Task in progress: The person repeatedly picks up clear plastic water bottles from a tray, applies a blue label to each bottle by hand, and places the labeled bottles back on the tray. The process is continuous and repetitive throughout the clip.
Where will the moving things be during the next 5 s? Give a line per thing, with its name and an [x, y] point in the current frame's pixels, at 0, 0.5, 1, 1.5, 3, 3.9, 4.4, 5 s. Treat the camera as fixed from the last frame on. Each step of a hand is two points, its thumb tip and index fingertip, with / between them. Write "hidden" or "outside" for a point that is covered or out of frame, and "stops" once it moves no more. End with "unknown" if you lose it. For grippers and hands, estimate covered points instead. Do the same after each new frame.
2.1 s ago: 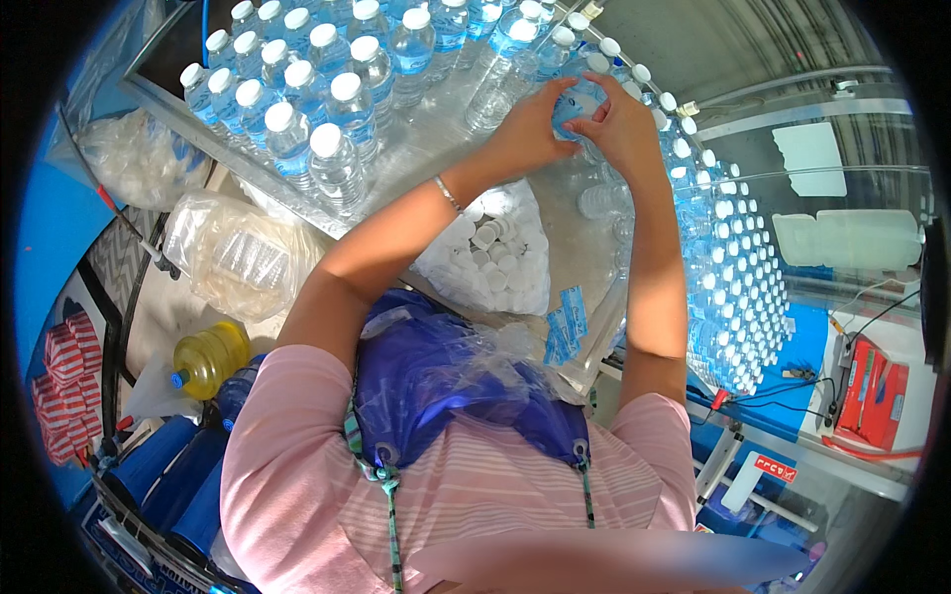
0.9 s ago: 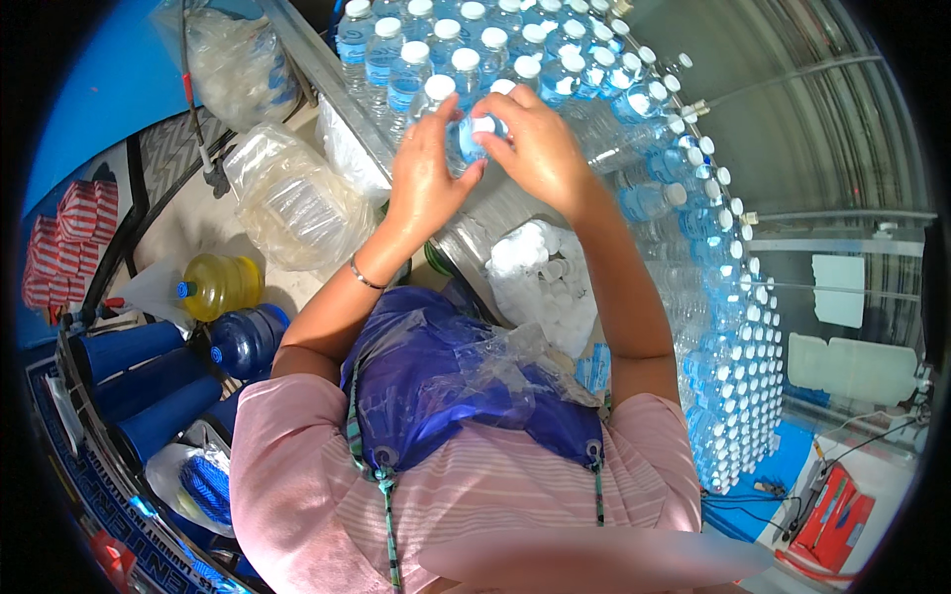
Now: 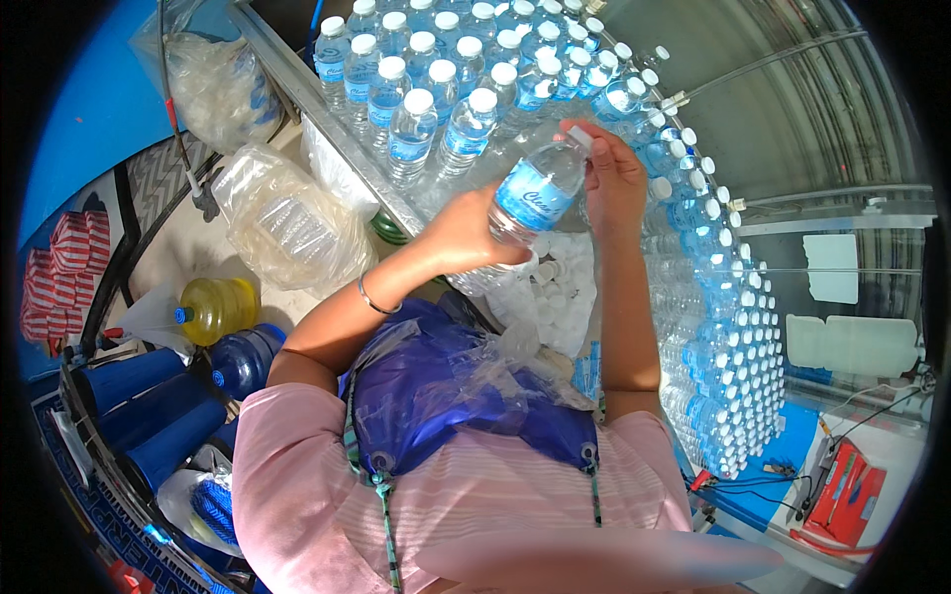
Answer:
clear water bottle with white cap: [633, 197] [633, 197] [633, 197] [633, 197] [597, 308] [690, 392] [694, 376] hidden
clear water bottle with white cap: [528, 202] [502, 253] [488, 187] [447, 157] stops
blue label sleeve: [629, 197] [629, 197] [629, 197] [629, 197] [609, 303] [692, 393] [694, 376] hidden
blue label sleeve: [532, 196] [519, 243] [482, 190] [446, 167] stops
left hand: [528, 271]/[540, 233] [468, 301]/[508, 273] [479, 244]/[453, 182] [460, 225]/[459, 193] [562, 337]/[590, 336] [577, 363]/[597, 341] [563, 361]/[579, 339] [432, 347]/[437, 332]
right hand: [594, 135]/[576, 116] [599, 165]/[582, 170] [520, 129]/[531, 133] [514, 143]/[535, 107] [709, 267]/[679, 256] [715, 382]/[717, 394] [704, 392]/[730, 394] [459, 337]/[452, 309]

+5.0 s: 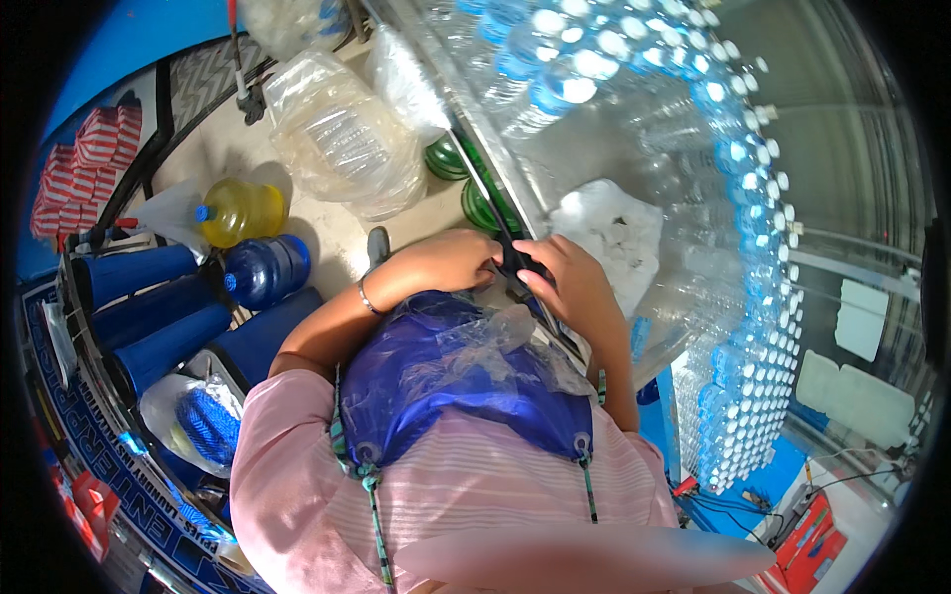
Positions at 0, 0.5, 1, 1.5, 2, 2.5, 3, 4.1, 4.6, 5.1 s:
empty clear plastic bottle: hidden hidden hidden hidden [353, 148] [680, 207] [699, 176] [713, 211] stops
empty clear plastic bottle: hidden hidden hidden hidden [326, 120] [462, 159] [646, 247] [651, 106] [657, 115] [657, 115]
empty clear plastic bottle: hidden hidden hidden hidden [350, 147] [463, 242] [599, 239] [743, 271] stops
white bottle cap: hidden hidden hidden hidden hidden hidden hidden hidden [639, 242] [661, 251]
left hand: [487, 281]/[493, 268] [337, 192]/[338, 184] [344, 155]/[341, 137] [327, 150]/[329, 143] [322, 195]/[328, 166] [403, 258]/[447, 216] [560, 257]/[592, 229] [597, 85]/[621, 126] [651, 164]/[649, 108] [668, 149]/[658, 108]
right hand: [526, 274]/[525, 244] [380, 215]/[379, 204] [377, 159]/[388, 175] [364, 177]/[380, 168] [368, 195]/[377, 158] [653, 229]/[707, 236] [696, 175]/[734, 196] [681, 208]/[704, 226] [596, 242]/[609, 231] [623, 250]/[631, 235]

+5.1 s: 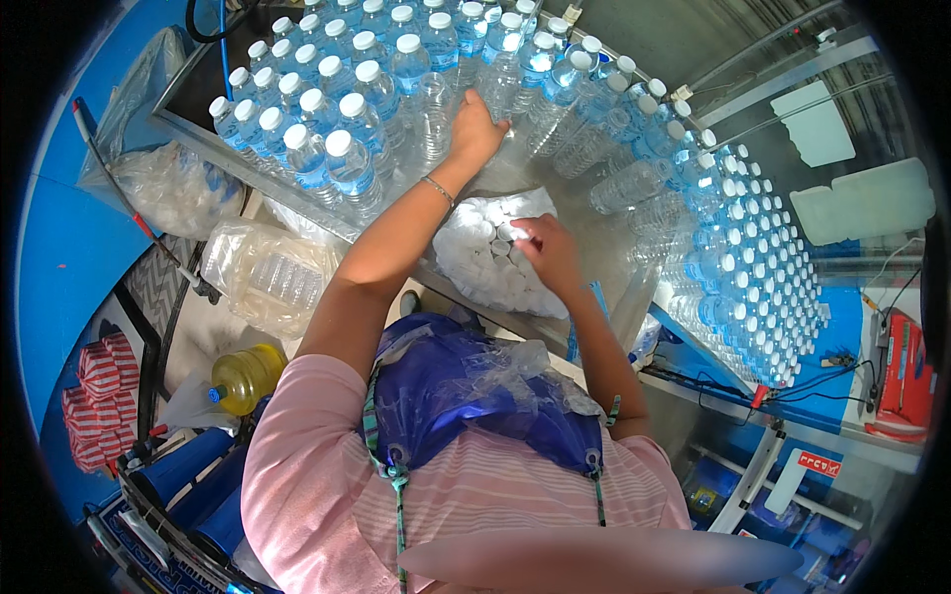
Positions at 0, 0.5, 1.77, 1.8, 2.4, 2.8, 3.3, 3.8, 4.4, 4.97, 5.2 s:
clear water bottle with white cap: [496, 92] [463, 135] [473, 158] [472, 158] [424, 126] [429, 135] [419, 125] stops
clear water bottle with white cap: [562, 131] [499, 111] [488, 93] [488, 93] [488, 93] [488, 93] [488, 93] [488, 93] [488, 93] [554, 145] [544, 141]
empty clear plastic bottle: [587, 148] [587, 148] [587, 148] [587, 148] [515, 88] [493, 145] [550, 127] hidden hidden hidden hidden
empty clear plastic bottle: [630, 186] [630, 186] [630, 186] [630, 186] [630, 186] [630, 186] [630, 186] [630, 186] [635, 166] [629, 188] [635, 181]
white bottle cap: [520, 233] [512, 150] hidden hidden [416, 93] [425, 100] [413, 90] stops
left hand: [508, 123]/[474, 96] [500, 156]/[470, 120] [467, 146]/[466, 110] [464, 155]/[464, 118] [446, 158]/[406, 132] [440, 175]/[409, 153] [448, 179]/[445, 153] [476, 182]/[478, 173] [626, 216]/[629, 179] [554, 181]/[533, 135] [531, 176]/[516, 140]
right hand: [522, 242]/[518, 225] [504, 129]/[498, 124] [476, 148]/[474, 113] [477, 147]/[477, 111] [489, 90]/[526, 60] [501, 92]/[515, 87] [535, 89]/[511, 105] [480, 102]/[526, 65] [618, 178]/[679, 152] [633, 180]/[663, 165] [641, 174]/[671, 159]

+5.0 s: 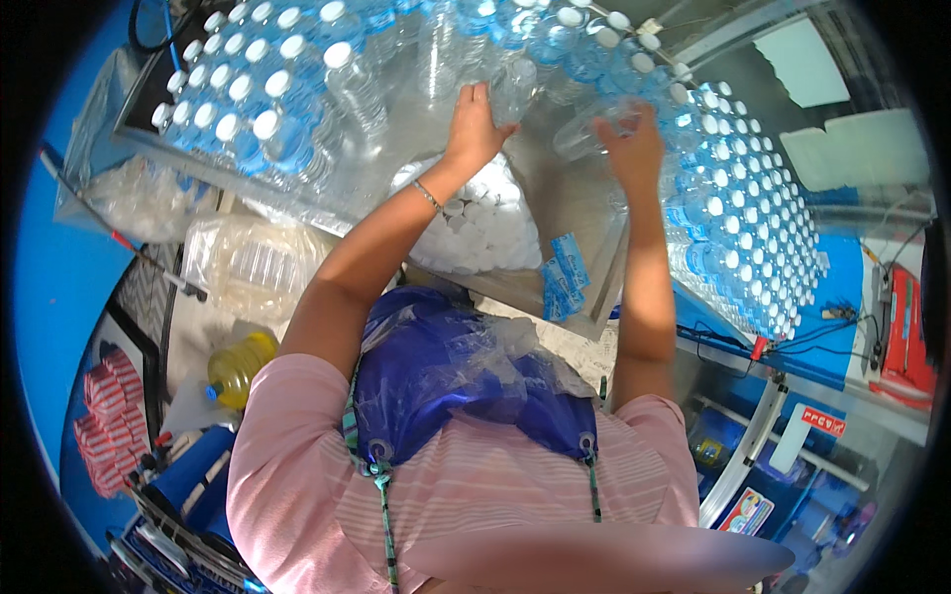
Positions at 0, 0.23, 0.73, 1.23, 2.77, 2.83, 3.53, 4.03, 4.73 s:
clear water bottle with white cap: [510, 92] [498, 88] [494, 90] [494, 90] [502, 89] [501, 88] [477, 86] stops
empty clear plastic bottle: [597, 131] [603, 122] [591, 123] [636, 152] [598, 142] stops
blue label sleeve: hidden hidden hidden [568, 257] [568, 265] [568, 264] [486, 145] [553, 71] [519, 63]
blue label sleeve: hidden hidden hidden hidden hidden hidden [484, 175] [451, 142] [433, 135]
white bottle cap: hidden hidden hidden [555, 147] [508, 64] [507, 62] [516, 65] [516, 65] hidden
left hand: [515, 129]/[487, 84] [488, 127]/[468, 91] [450, 198]/[456, 198] [551, 147]/[551, 154] [519, 86]/[533, 61] [522, 88]/[536, 60] [500, 150]/[498, 142] [474, 122]/[467, 110] [438, 124]/[430, 93]
right hand: [600, 121]/[633, 104] [608, 113]/[642, 95] [606, 111]/[640, 95] [617, 125]/[582, 131] [579, 256]/[580, 247] [579, 253]/[580, 244] [505, 146]/[511, 150] [572, 70]/[575, 69] [535, 47]/[538, 32]

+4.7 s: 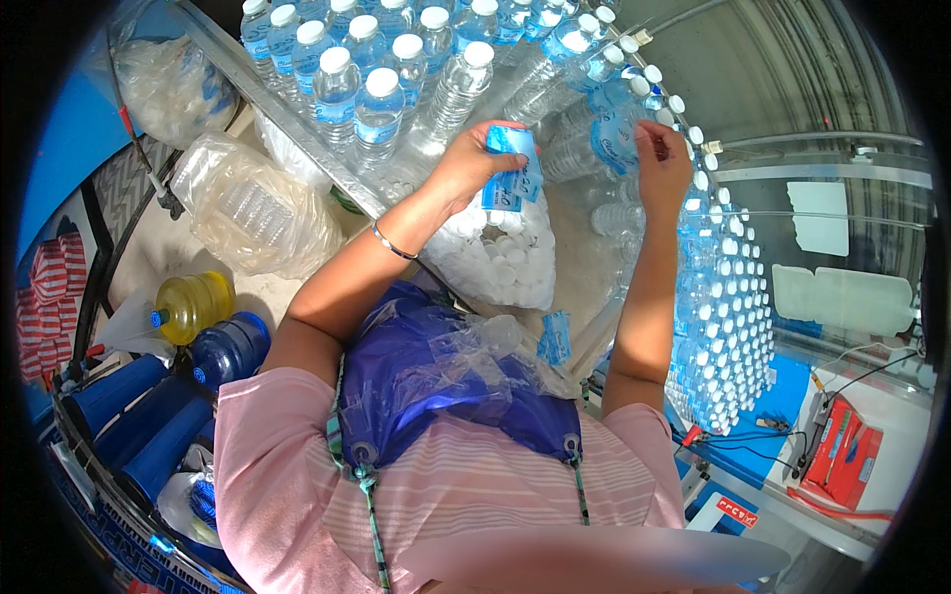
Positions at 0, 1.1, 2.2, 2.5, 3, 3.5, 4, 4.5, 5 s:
clear water bottle with white cap: [453, 98] [468, 73] [527, 161] [523, 210] [520, 212] [478, 109] [457, 83] stops
blue label sleeve: [614, 141] hidden hidden hidden hidden hidden [597, 143] [585, 145] [578, 153]
blue label sleeve: [511, 166] [469, 72] [548, 153] [548, 200] [539, 201] [482, 105] [455, 89] stops
white bottle cap: [478, 55] [478, 53] [609, 82] [648, 141] [627, 142] [505, 71] [473, 47] stops
left hand: [525, 162]/[527, 128] [471, 85]/[448, 26] [530, 210]/[537, 152] [501, 245]/[553, 210] [513, 271]/[545, 191] [462, 182]/[445, 142] [517, 165]/[514, 113] [580, 176]/[581, 115] [571, 177]/[569, 126]
right hand: [632, 133]/[640, 122] [474, 64]/[470, 42] [618, 89]/[597, 61] [631, 119]/[612, 111] [625, 110]/[601, 122] [483, 63]/[507, 62] [613, 116]/[628, 99] [596, 145]/[611, 131] [596, 135]/[612, 121]

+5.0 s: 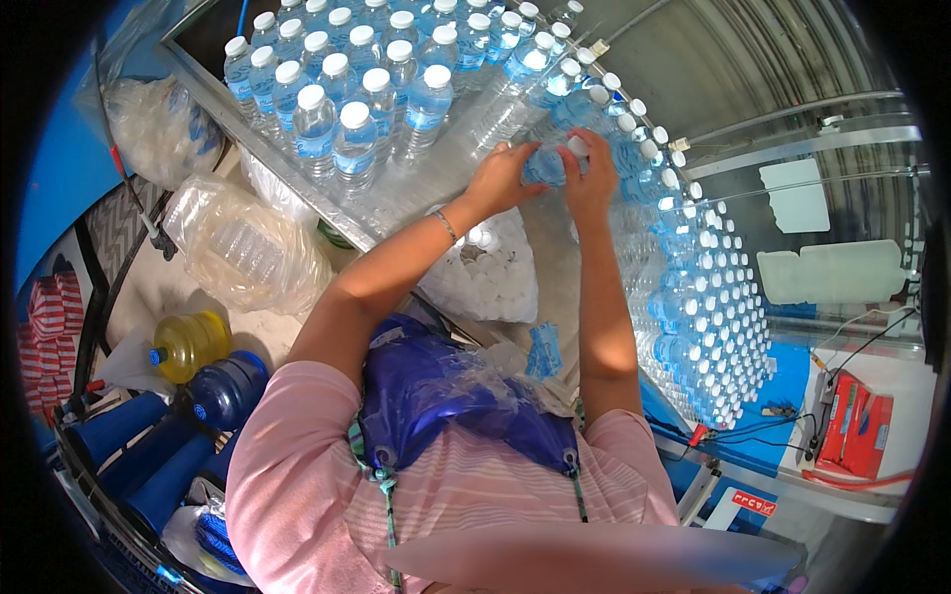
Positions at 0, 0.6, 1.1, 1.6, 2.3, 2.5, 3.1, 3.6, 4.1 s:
clear water bottle with white cap: [547, 166] [566, 181] [507, 193] [452, 163] [428, 155] [442, 158] [463, 123] [466, 92] [466, 92]
blue label sleeve: [545, 166] [574, 174] [508, 190] [447, 166] [428, 154] [442, 158] [462, 125] [464, 95] [464, 95]
white bottle cap: [576, 146] [632, 120] hidden hidden hidden [455, 83] [471, 69] [482, 59] [482, 59]
left hand: [543, 191]/[536, 143] [550, 251]/[554, 196] [474, 251]/[458, 196] [447, 217]/[417, 162] [425, 206]/[403, 162] [420, 209]/[413, 164] [455, 168]/[432, 126] [452, 134]/[432, 111] [457, 157]/[460, 140]
right hand: [561, 146]/[574, 132] [641, 119]/[621, 108] [562, 117]/[562, 132] [474, 106]/[496, 110] [412, 89]/[438, 74] [437, 93]/[460, 87] [487, 70]/[508, 64] [506, 49]/[517, 46] [503, 214]/[521, 192]

